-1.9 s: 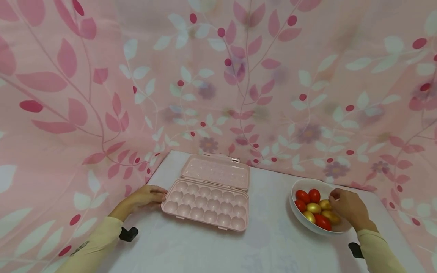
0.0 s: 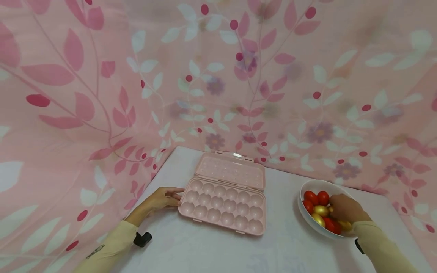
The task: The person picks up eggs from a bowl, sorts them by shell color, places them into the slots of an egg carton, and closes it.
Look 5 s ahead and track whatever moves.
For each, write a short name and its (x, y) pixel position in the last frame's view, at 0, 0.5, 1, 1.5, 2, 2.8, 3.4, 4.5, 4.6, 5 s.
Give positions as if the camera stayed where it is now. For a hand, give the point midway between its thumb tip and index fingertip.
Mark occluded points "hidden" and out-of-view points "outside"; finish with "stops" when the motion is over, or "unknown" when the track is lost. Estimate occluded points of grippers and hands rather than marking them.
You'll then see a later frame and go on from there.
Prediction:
golden egg: (331, 209) (332, 209) (326, 200) (289, 177) (250, 175) (207, 181) (197, 186) stops
right hand: (332, 214) (329, 212) (325, 201) (286, 175) (247, 174) (205, 179) (194, 185) (192, 188) (193, 187) (195, 184)

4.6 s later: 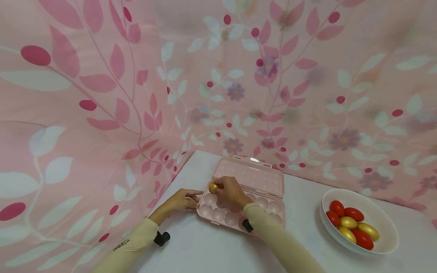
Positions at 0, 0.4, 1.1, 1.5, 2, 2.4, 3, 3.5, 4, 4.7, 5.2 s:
golden egg: (348, 222) (348, 222) (348, 222) (348, 222) (348, 222) (348, 222) (346, 221) (346, 221) (347, 220) (347, 209) (332, 196)
right hand: (211, 189) (214, 186) (269, 182) (306, 187) (332, 201) (342, 211) (342, 221) (339, 223) (342, 220) (345, 208) (331, 193)

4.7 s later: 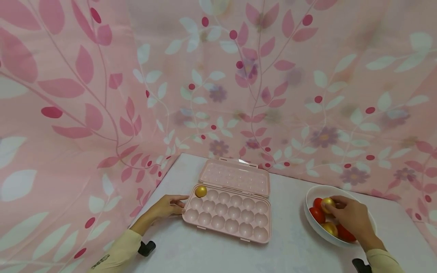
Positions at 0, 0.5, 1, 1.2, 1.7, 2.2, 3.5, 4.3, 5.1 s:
golden egg: (328, 205) (313, 193) (286, 189) (274, 187) (250, 186) (232, 187) (213, 192) stops
right hand: (327, 204) (313, 190) (287, 187) (275, 185) (250, 184) (230, 186) (211, 191) (208, 194) (208, 196)

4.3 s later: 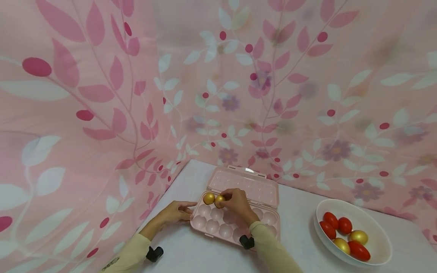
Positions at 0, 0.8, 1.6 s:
right hand: (217, 201) (217, 202) (246, 198)

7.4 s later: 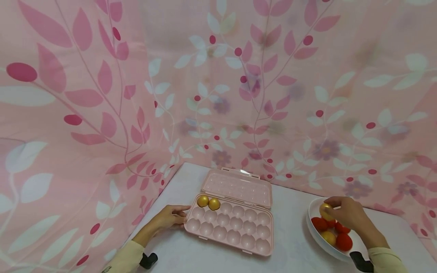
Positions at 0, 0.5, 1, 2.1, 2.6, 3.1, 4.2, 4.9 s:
golden egg: (327, 211) (302, 203) (271, 200) (233, 205) (228, 205) stops
right hand: (323, 208) (299, 201) (269, 198) (230, 204) (226, 204) (224, 206) (252, 200) (304, 208)

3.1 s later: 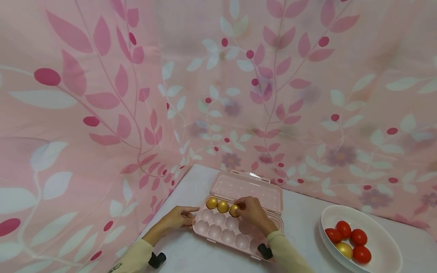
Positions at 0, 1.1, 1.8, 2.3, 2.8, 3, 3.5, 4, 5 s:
golden egg: (344, 250) (344, 250) (344, 250) (344, 250) (343, 248) (343, 248) (342, 247) (343, 246) (333, 226)
right hand: (233, 209) (262, 205) (316, 215) (337, 237) (340, 251) (339, 252) (338, 252) (338, 248) (329, 223)

